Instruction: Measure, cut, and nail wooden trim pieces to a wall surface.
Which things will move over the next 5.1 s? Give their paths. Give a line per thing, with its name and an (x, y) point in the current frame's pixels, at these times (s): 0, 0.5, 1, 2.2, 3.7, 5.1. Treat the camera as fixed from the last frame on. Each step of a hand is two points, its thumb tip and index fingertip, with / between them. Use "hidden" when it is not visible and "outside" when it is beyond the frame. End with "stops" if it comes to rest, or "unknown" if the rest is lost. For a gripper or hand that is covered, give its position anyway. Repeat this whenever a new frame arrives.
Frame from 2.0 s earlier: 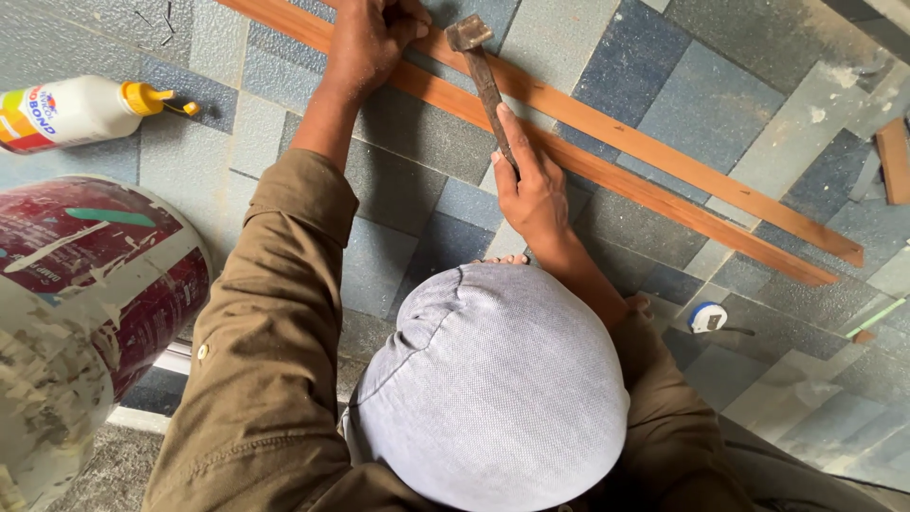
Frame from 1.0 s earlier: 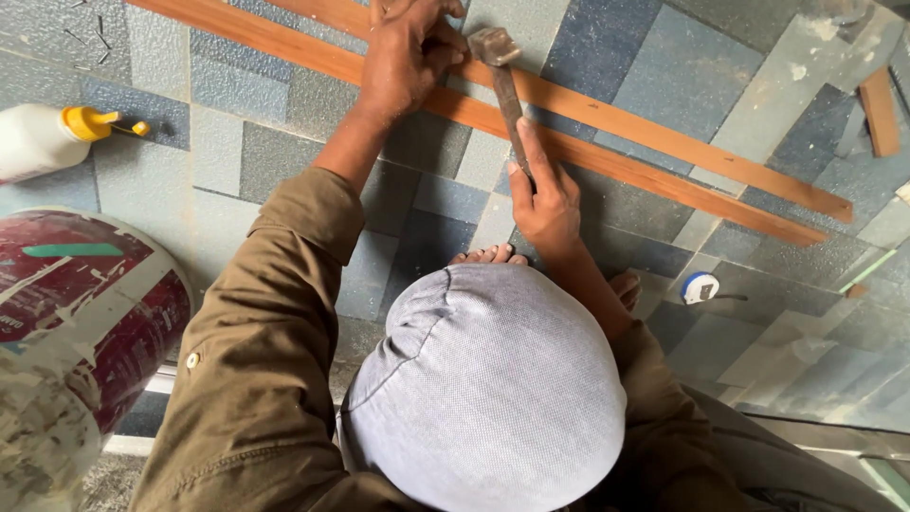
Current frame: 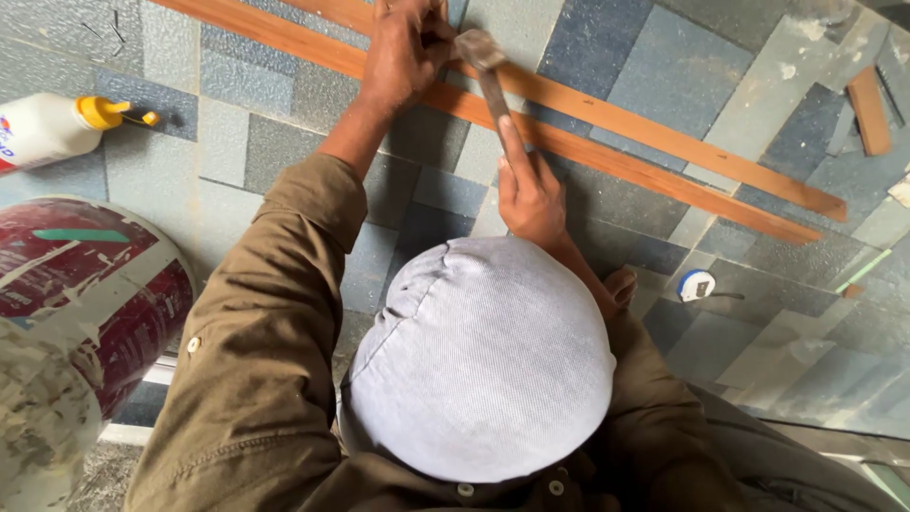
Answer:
hammer with dark handle: (495, 100) (495, 101) (497, 118) (518, 153) (514, 142) (562, 161)
long wooden trim strip with nails: (555, 95) (553, 100) (541, 108) (560, 131) (555, 117) (627, 127)
long wooden trim strip: (547, 138) (547, 138) (547, 138) (544, 153) (551, 141) (612, 150)
left hand: (451, 50)/(438, 28) (430, 54)/(436, 4) (385, 61)/(394, 14) (476, 153)/(472, 147) (200, 48)/(207, 36) (525, 101)/(549, 63)
right hand: (501, 162)/(508, 120) (500, 162)/(509, 122) (497, 184)/(515, 140) (516, 213)/(532, 181) (518, 208)/(539, 167) (555, 217)/(580, 188)

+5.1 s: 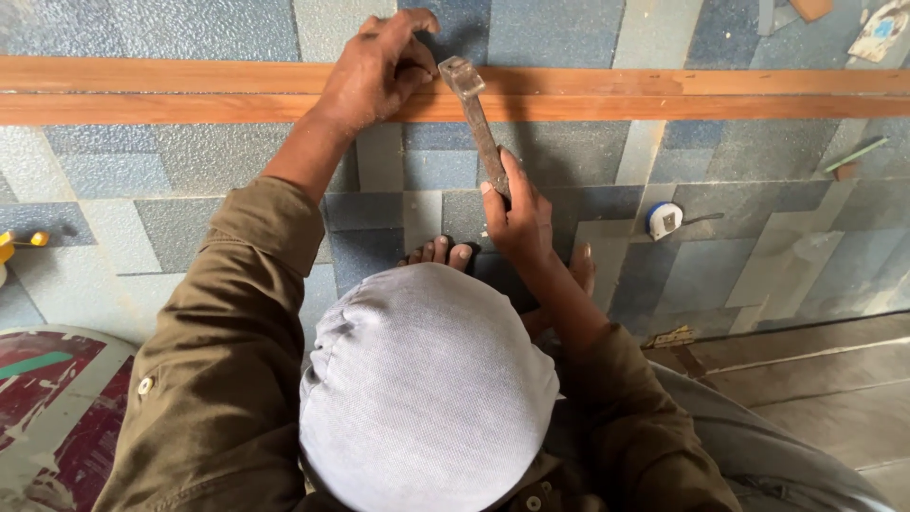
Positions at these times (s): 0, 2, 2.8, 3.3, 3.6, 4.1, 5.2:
hammer with dark handle: (481, 128) (420, 100) (391, 101) (331, 82) (334, 81) (326, 76) (370, 70)
long wooden trim strip with nails: (498, 81) (319, 87) (319, 87) (334, 89) (326, 86) (342, 83) (322, 57)
long wooden trim strip: (498, 108) (323, 119) (323, 119) (323, 119) (323, 119) (323, 119) (298, 96)
right hand: (488, 187)/(507, 151) (427, 164)/(440, 127) (413, 165)/(421, 123) (364, 141)/(363, 91) (365, 140)/(363, 88) (359, 132)/(357, 82) (383, 154)/(393, 96)

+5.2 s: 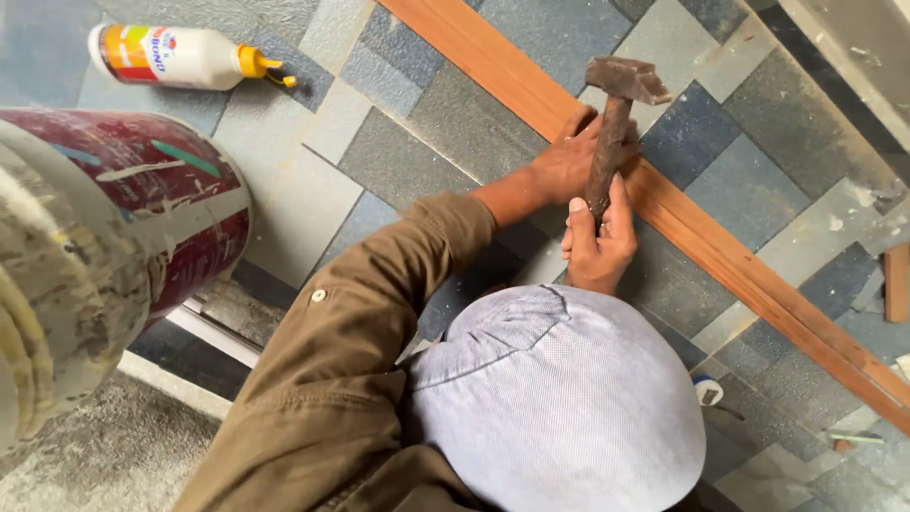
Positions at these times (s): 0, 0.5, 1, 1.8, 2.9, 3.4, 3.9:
hammer with dark handle: (610, 142) (605, 149) (598, 162) (590, 154) (547, 97) (550, 97) (586, 64)
long wooden trim strip with nails: (576, 111) (640, 134) (640, 134) (640, 134) (609, 119) (606, 121) (620, 114)
long wooden trim strip: (562, 131) (595, 146) stops
left hand: (613, 178)/(633, 150) (484, 75)/(493, 51) unknown
right hand: (575, 205)/(608, 169) (576, 213)/(605, 177) (583, 215)/(609, 186) (576, 206)/(602, 177) (539, 154)/(567, 115) (540, 153)/(570, 116) (568, 131)/(595, 100)

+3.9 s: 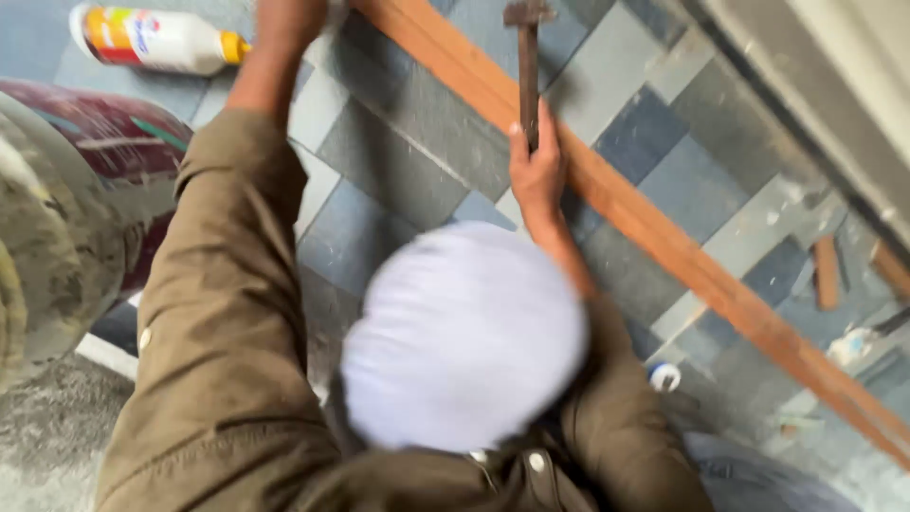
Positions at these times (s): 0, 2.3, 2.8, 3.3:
hammer with dark handle: (529, 74) (410, 37) (400, 44) (417, 63)
right hand: (517, 135)/(539, 106) (431, 101)/(435, 45) (424, 100)/(430, 48) (427, 121)/(438, 76)

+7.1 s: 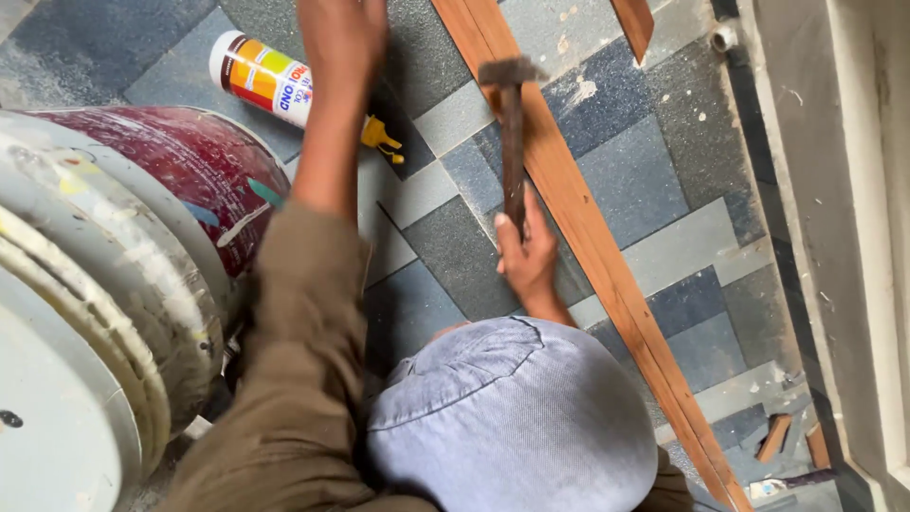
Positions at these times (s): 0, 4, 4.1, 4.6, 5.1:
hammer with dark handle: (512, 145) (579, 158) (608, 173) (668, 202) (674, 204)
white glue bottle with yellow cap: (277, 84) (277, 84) (277, 84) (332, 137) outside
right hand: (502, 216)/(524, 174) (532, 225)/(560, 204) (551, 238)/(579, 220) (603, 258)/(617, 249) (607, 255)/(623, 244)

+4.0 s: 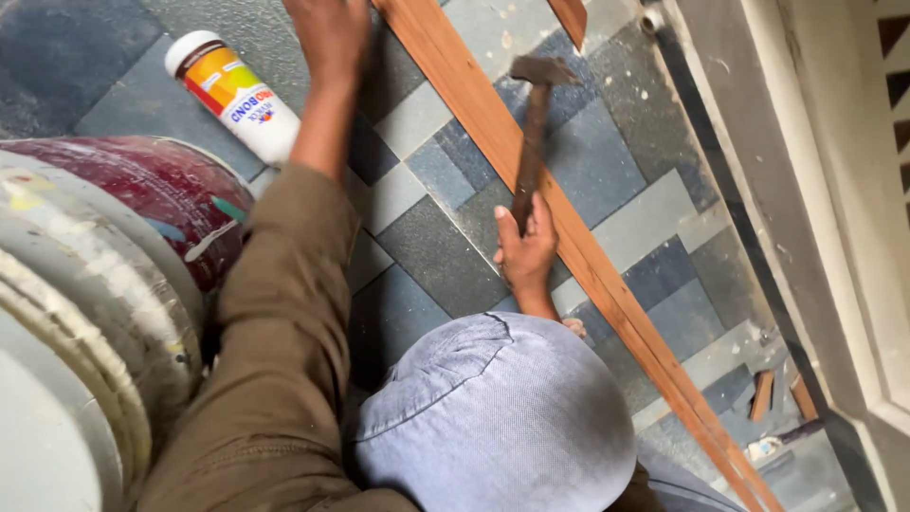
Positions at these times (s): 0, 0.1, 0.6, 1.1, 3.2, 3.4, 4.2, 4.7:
hammer with dark handle: (533, 139) (562, 151) (621, 171) (627, 172) (603, 188) (601, 189) (576, 194) (575, 186)
white glue bottle with yellow cap: (242, 102) (242, 102) (262, 100) (874, 143) stops
paint-stained maroon and white bucket: (100, 306) (100, 306) (100, 306) (100, 306) outside outside outside (31, 182)
right hand: (498, 210)/(521, 186) (517, 220)/(541, 200) (569, 232)/(581, 222) (572, 229)/(586, 216) (556, 258)/(570, 236) (554, 259)/(568, 239) (541, 264)/(554, 238) (541, 256)/(559, 224)

